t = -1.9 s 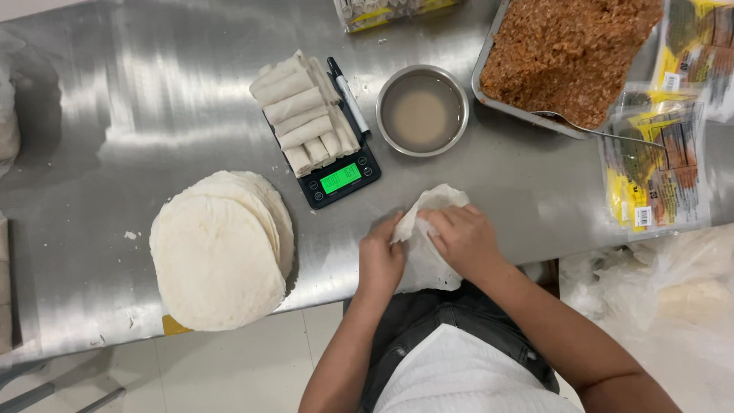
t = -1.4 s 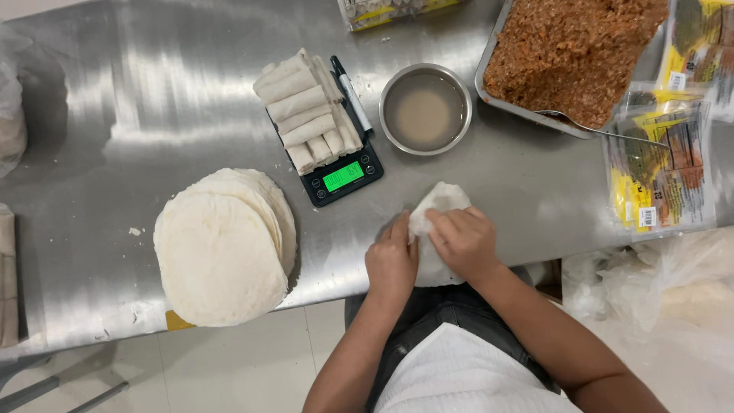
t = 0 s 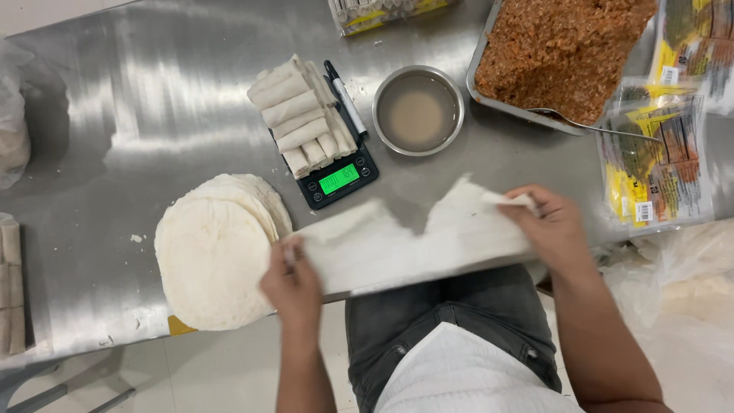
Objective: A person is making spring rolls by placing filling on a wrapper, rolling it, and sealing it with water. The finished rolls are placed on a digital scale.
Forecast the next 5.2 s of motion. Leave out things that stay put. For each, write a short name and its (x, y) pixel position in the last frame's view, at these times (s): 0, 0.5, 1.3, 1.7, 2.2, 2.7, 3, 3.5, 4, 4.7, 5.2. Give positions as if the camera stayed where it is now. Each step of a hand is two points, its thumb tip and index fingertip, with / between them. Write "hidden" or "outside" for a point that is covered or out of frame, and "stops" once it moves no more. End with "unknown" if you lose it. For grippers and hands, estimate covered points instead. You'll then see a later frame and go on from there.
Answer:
metal fork: (594, 128) (594, 128) (594, 128) (614, 106) (596, 127) (472, 244) (476, 240) (611, 122) (480, 245) (586, 133) (589, 135)
thin spring roll wrapper: (473, 227) (444, 230) (414, 226) (417, 226) (417, 226) (417, 226) (417, 226) (417, 226) (417, 226) (424, 217) (417, 220)
thin spring roll wrapper: (353, 249) (225, 252) stops
left hand: (295, 243)/(301, 246) (351, 233)/(385, 224) (463, 228)/(443, 191) (480, 238)/(461, 189) (453, 283)/(452, 246) (425, 279)/(425, 271) (425, 268)/(422, 267) (422, 269)/(425, 253) (425, 264)/(425, 265) (431, 224)/(418, 204) (431, 249)/(421, 239)
right hand: (504, 207)/(503, 202) (490, 234)/(483, 216) (606, 134)/(623, 116) (635, 111)/(625, 110) (581, 129)/(584, 123) (487, 254)/(469, 246) (485, 237)/(490, 240) (634, 129)/(612, 109) (494, 244)/(483, 249) (557, 144)/(542, 135) (438, 241)/(434, 241)

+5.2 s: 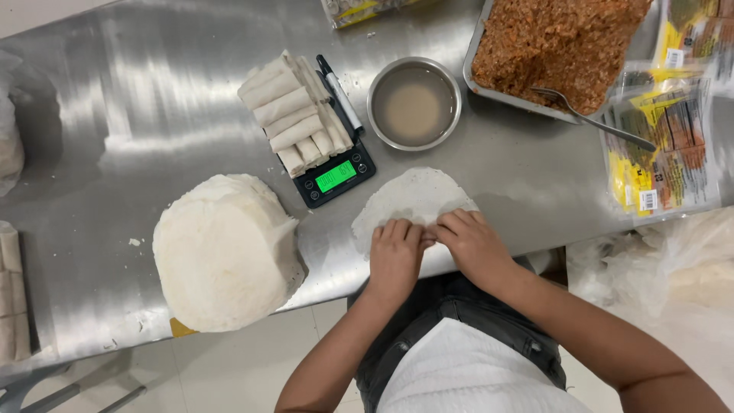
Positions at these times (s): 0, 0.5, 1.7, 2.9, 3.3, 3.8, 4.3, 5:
left hand: (431, 242)/(421, 232) (399, 224)/(386, 194) (412, 239)/(423, 242) (398, 232)/(404, 220) (421, 245)/(429, 218) (422, 250)/(439, 221) (420, 242)/(428, 220) (400, 208)/(399, 205)
right hand: (438, 234)/(434, 234) (421, 227)/(410, 228) (439, 233)/(426, 223) (431, 219)/(428, 216) (451, 137)/(425, 126) (456, 214)/(415, 214) (464, 194)/(417, 201) (428, 202)/(421, 200)

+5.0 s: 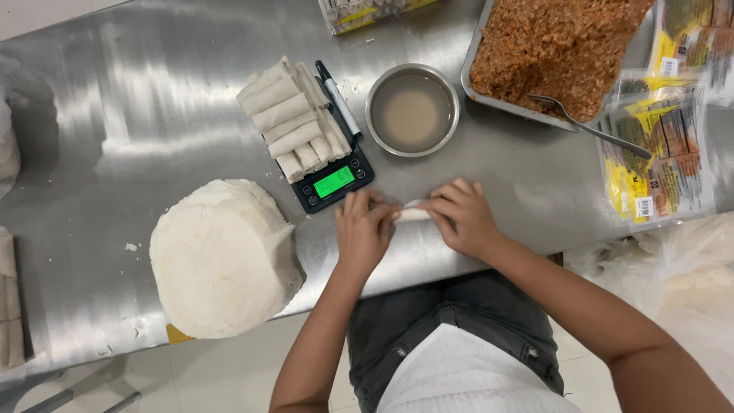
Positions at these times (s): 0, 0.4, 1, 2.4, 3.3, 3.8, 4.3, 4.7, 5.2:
metal fork: (588, 130) (588, 130) (588, 130) (588, 130) (588, 130) (585, 127) (600, 98) (586, 128) (471, 251)
thin spring roll wrapper: (413, 213) (414, 206) (417, 233) (291, 134) stops
thin spring roll wrapper: (220, 258) (220, 258) (220, 258) (360, 272) (397, 235) (415, 224) stops
left hand: (399, 216)/(397, 213) (401, 213)/(402, 201) (409, 251)/(391, 216) (351, 263)/(362, 237) (416, 219)/(408, 195) (454, 225)/(427, 191) (452, 229)/(441, 195) (433, 281)/(441, 266) (423, 279)/(419, 277)
right hand: (426, 210)/(420, 208) (429, 206)/(418, 198) (430, 232)/(419, 203) (384, 314)/(359, 218) (443, 272)/(449, 272) (580, 144)/(605, 119) (632, 112)/(598, 93) (582, 131)/(590, 122) (470, 249)/(469, 249)

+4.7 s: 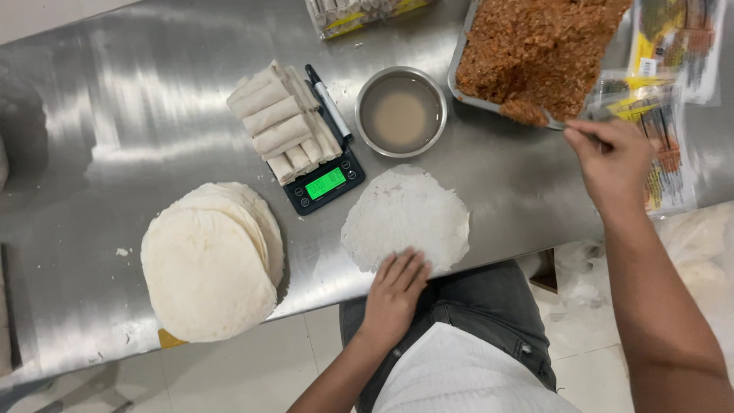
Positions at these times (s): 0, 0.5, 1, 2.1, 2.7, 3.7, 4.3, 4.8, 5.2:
metal fork: (568, 127) (459, 248) (478, 242) (570, 119) stops
thin spring roll wrapper: (406, 221) (406, 221) (406, 221) (404, 214) (401, 211) (405, 211) (402, 205) (404, 221) (404, 220)
left hand: (423, 280)/(431, 265) (413, 278)/(410, 276) (433, 257)/(418, 250) (415, 250)/(413, 244) (370, 261)/(369, 245) (401, 254)/(414, 253) (391, 221)/(395, 219) (393, 247)/(402, 238) (408, 251)/(416, 233)
right hand: (565, 131)/(572, 122) (458, 247)/(457, 247) (486, 241)/(485, 240) (429, 249)/(420, 240) (414, 241)/(399, 237) (425, 245)/(413, 236) (418, 211)/(415, 213) (422, 237)/(414, 233) (423, 207)/(424, 210)

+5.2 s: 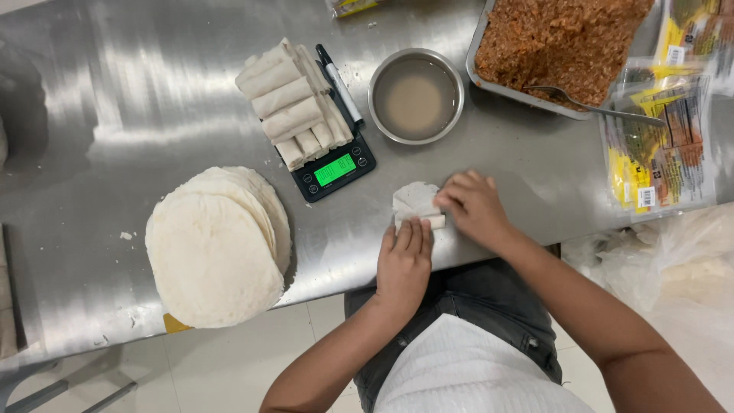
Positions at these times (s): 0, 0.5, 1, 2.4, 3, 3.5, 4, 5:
thin spring roll wrapper: (419, 211) (418, 210) (419, 214) (416, 211) (417, 194) (416, 190) (410, 206) (254, 66)
left hand: (420, 243)/(429, 224) (416, 232)/(426, 220) (417, 228)/(424, 214) (405, 228)/(404, 218) (401, 199)/(401, 197) (405, 197)/(407, 189) (403, 224)/(397, 201) (271, 268)/(237, 254)
right hand: (436, 198)/(438, 201) (444, 156)/(426, 149) (433, 197)/(395, 203) (436, 223)/(426, 220) (429, 188)/(423, 185) (433, 189)/(420, 181) (418, 218)/(409, 174) (274, 60)/(247, 57)

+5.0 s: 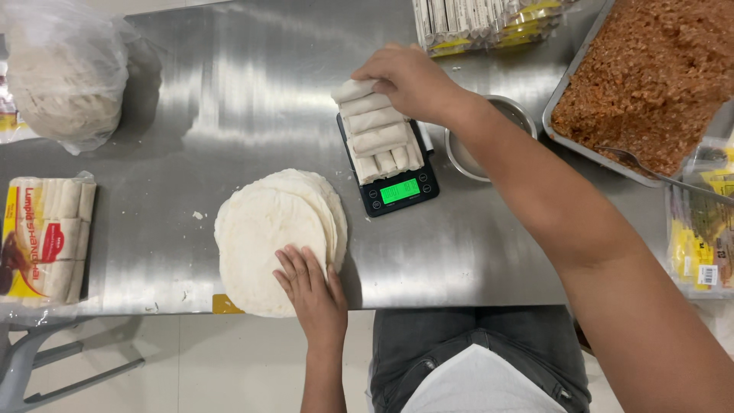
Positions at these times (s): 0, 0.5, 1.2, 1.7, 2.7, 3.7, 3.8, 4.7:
small bunch of round wrappers: (272, 251) (258, 249) (475, 257) (480, 247) (497, 245) (486, 247) (489, 247) (492, 254)
left hand: (329, 268)/(304, 248) (290, 282)/(275, 257) (439, 285)/(437, 278) (438, 283)/(438, 277) (470, 290)/(475, 283) (445, 275)/(438, 260) (449, 276)/(445, 268) (457, 264)/(449, 259)
right hand: (376, 86)/(354, 80) (378, 91)/(357, 51) (530, 247)/(554, 213) (467, 290)/(466, 273) (470, 283)/(469, 268) (481, 278)/(477, 252) (474, 283)/(472, 268) (460, 281)/(474, 264)

